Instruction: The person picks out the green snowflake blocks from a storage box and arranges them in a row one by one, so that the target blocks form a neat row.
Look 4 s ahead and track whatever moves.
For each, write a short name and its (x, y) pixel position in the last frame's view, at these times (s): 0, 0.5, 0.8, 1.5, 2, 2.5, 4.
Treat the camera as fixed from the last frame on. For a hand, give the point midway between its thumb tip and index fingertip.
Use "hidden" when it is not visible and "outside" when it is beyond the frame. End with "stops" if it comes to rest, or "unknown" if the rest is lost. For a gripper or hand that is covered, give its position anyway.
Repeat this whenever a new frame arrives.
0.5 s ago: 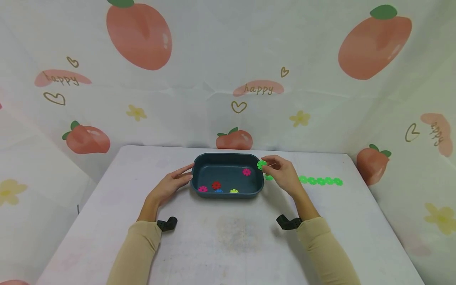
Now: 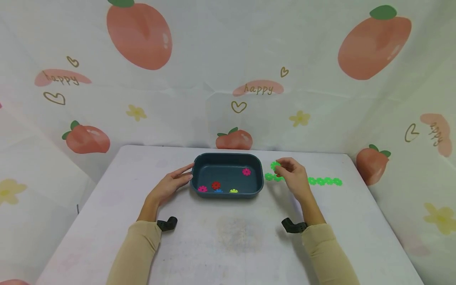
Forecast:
green snowflake block: (275, 166) (288, 167) (294, 167) (312, 170) (327, 172) (341, 177) hidden
right hand: (275, 165) (288, 166) (295, 167) (313, 169) (330, 171) (346, 177) (346, 175)

